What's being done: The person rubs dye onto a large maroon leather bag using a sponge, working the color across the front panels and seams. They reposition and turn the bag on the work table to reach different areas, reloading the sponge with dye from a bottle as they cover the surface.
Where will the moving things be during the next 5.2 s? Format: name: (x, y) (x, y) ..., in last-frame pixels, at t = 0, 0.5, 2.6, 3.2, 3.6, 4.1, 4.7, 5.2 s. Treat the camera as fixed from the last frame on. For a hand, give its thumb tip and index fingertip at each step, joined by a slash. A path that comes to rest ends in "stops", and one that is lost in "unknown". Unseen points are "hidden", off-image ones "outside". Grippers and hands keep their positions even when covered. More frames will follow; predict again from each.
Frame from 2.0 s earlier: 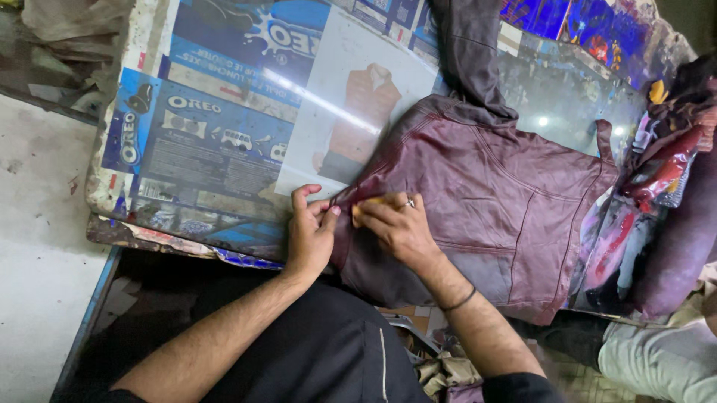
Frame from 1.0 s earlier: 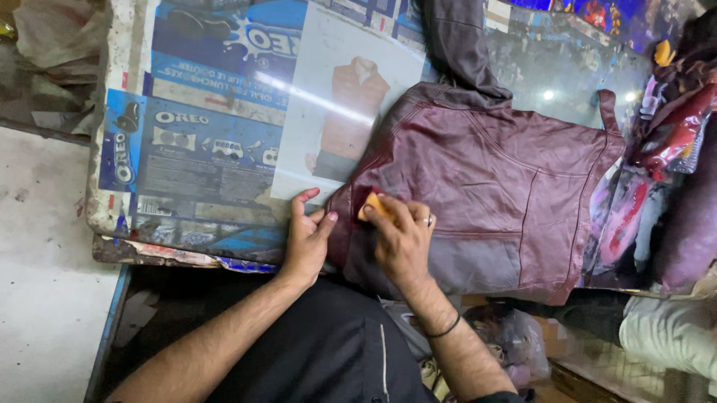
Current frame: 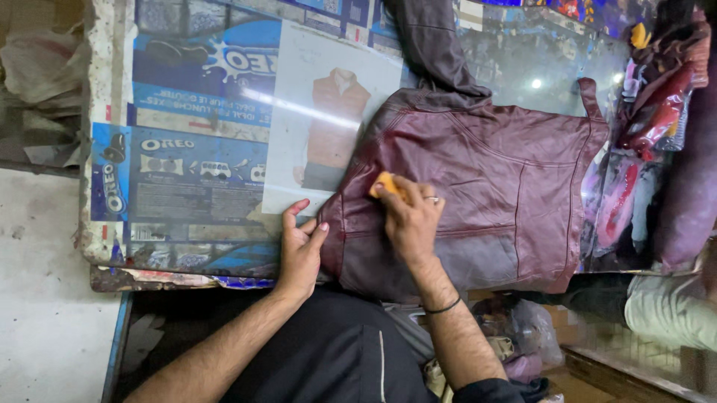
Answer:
yellow dye sponge: (384, 186) (429, 178) (657, 187) (620, 221) (621, 201) (393, 202) (385, 189) (393, 201)
right hand: (396, 199)/(388, 184) (413, 205)/(404, 191) (652, 181)/(663, 177) (623, 224)/(628, 219) (622, 201)/(626, 194) (409, 205)/(393, 197) (400, 193)/(382, 185) (412, 201)/(394, 196)

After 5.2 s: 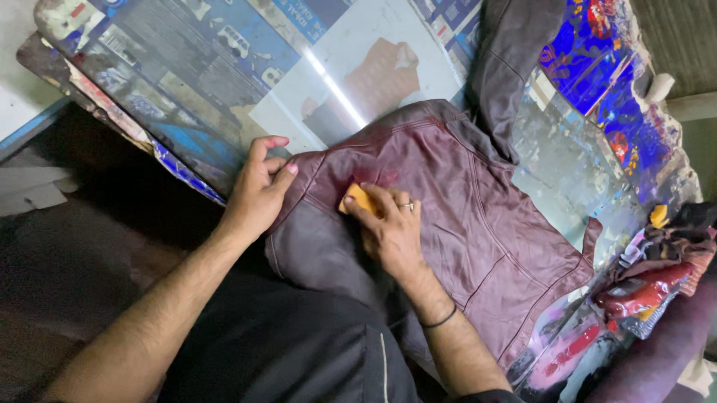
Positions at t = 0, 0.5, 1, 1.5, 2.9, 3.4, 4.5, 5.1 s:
maroon leather jacket: (437, 233) (441, 226) (445, 218) (450, 226) (449, 238) (441, 233) (432, 238) (431, 234)
yellow dye sponge: (357, 199) (332, 195) (350, 211) (378, 228) (367, 219) (395, 235) (440, 248) (429, 233)
left hand: (295, 167)/(285, 141) (296, 166)/(278, 135) (295, 163)/(277, 132) (299, 175)/(281, 147) (329, 253)/(298, 199) (336, 292)/(356, 276) (337, 295)/(360, 285) (339, 292)/(358, 282)
right hand: (376, 213)/(362, 194) (336, 223)/(318, 213) (355, 231)/(342, 226) (387, 248)/(372, 238) (377, 253)/(361, 240) (401, 265)/(389, 251) (428, 272)/(428, 252) (418, 255)/(413, 236)

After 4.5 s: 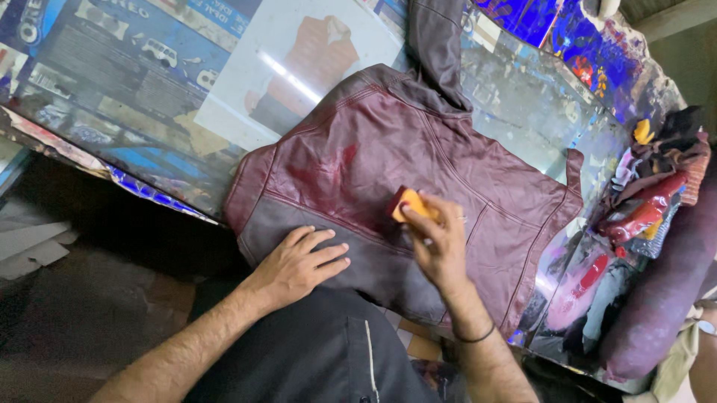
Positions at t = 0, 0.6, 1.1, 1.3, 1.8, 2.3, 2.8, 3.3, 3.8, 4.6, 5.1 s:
maroon leather jacket: (403, 199) (403, 196) (402, 197) (402, 194) (407, 197) (413, 196) (415, 192) (423, 195) (420, 199) (419, 198) (423, 203)
yellow dye sponge: (411, 206) (399, 195) (412, 175) (384, 220) (371, 186) (335, 154) (290, 188) (411, 168) (340, 159) (366, 190) (368, 215)
left hand: (322, 273)/(343, 260) (326, 271)/(342, 258) (311, 260)/(330, 246) (265, 205)/(245, 173) (240, 188)/(220, 155) (243, 185)/(224, 154) (242, 187)/(223, 155) (266, 140)/(253, 107) (330, 92)/(317, 65) (314, 97)/(303, 61) (303, 96)/(294, 69)
right hand: (406, 232)/(399, 213) (395, 219)/(384, 201) (409, 197)/(398, 181) (399, 229)/(391, 209) (368, 209)/(358, 193) (331, 183)/(312, 167) (315, 205)/(292, 187) (396, 184)/(398, 167) (356, 169)/(344, 150) (359, 201)/(353, 183) (376, 228)/(361, 212)

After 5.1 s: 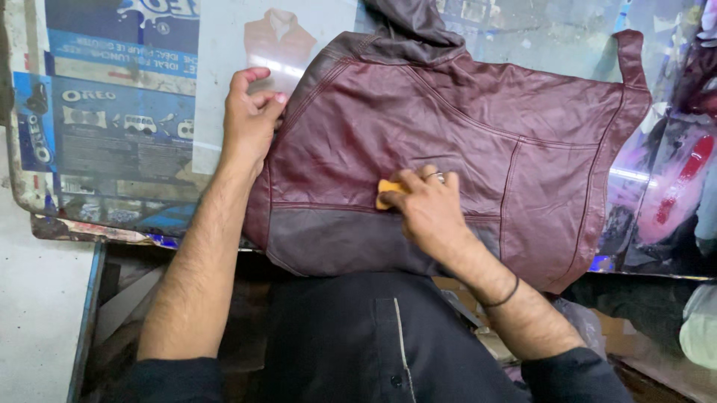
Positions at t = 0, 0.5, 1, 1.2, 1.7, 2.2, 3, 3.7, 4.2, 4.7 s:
maroon leather jacket: (446, 159) (447, 159) (449, 160) (447, 160) (448, 161) (447, 163) (444, 163) (438, 164) (426, 163) (406, 162)
yellow dye sponge: (389, 194) (359, 124) (306, 156) (367, 110) (405, 139) (386, 151) (397, 130) (447, 181) (558, 174) (658, 229)
left hand: (281, 98)/(263, 73) (240, 191)/(218, 173) (235, 194)/(214, 179) (235, 195)/(213, 181) (233, 198)/(211, 186) (235, 196)/(212, 185) (236, 196)/(215, 187) (231, 199)/(210, 188) (223, 198)/(203, 191) (220, 196)/(198, 187)
right hand: (401, 204)/(380, 193) (359, 151)/(337, 137) (335, 159)/(318, 143) (363, 143)/(346, 135) (397, 167)/(381, 157) (395, 173)/(383, 161) (412, 147)/(397, 138) (450, 203)/(438, 188) (547, 193)/(551, 185) (643, 237)/(664, 236)

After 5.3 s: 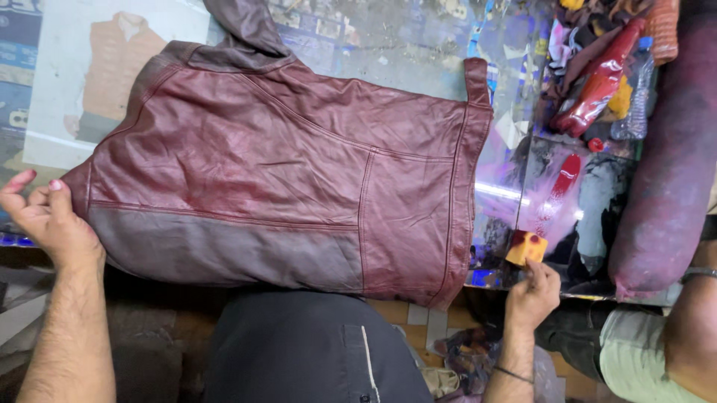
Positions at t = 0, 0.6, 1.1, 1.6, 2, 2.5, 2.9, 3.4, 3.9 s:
maroon leather jacket: (286, 174) (297, 184) (298, 179) (306, 87) (303, 101) (314, 98) (320, 125) (299, 124) (289, 116)
left hand: (59, 183)/(29, 168) (196, 30)/(184, 35) (260, 21)/outside outside outside (162, 150)/(105, 113) (130, 164)/(109, 146) (124, 146)/(81, 123) (355, 206)/(365, 172)
right hand: (533, 273)/(534, 262) (456, 295)/(475, 286) (449, 301)/(478, 292) (485, 210)/(510, 207) (469, 236)/(493, 233) (483, 206)/(501, 199) (480, 215)/(512, 211) (428, 186)/(459, 161) (524, 257)/(543, 255)

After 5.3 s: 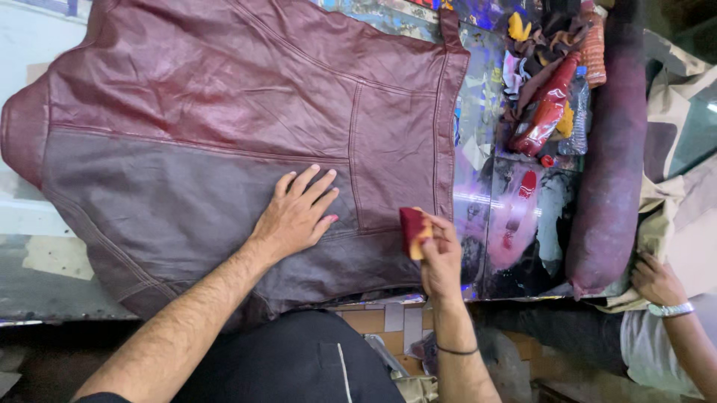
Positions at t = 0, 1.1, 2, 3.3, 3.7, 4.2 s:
yellow dye sponge: (416, 232) (349, 168) (350, 169) (355, 165) (360, 162) (367, 151)
left hand: (333, 221)/(334, 191) (333, 219)/(326, 190) (313, 218)/(312, 190) stops
right hand: (423, 236)/(428, 213) (355, 185)/(342, 170) (358, 182)/(347, 170) (370, 174)/(356, 164) (362, 177)/(350, 160) (372, 172)/(355, 157)

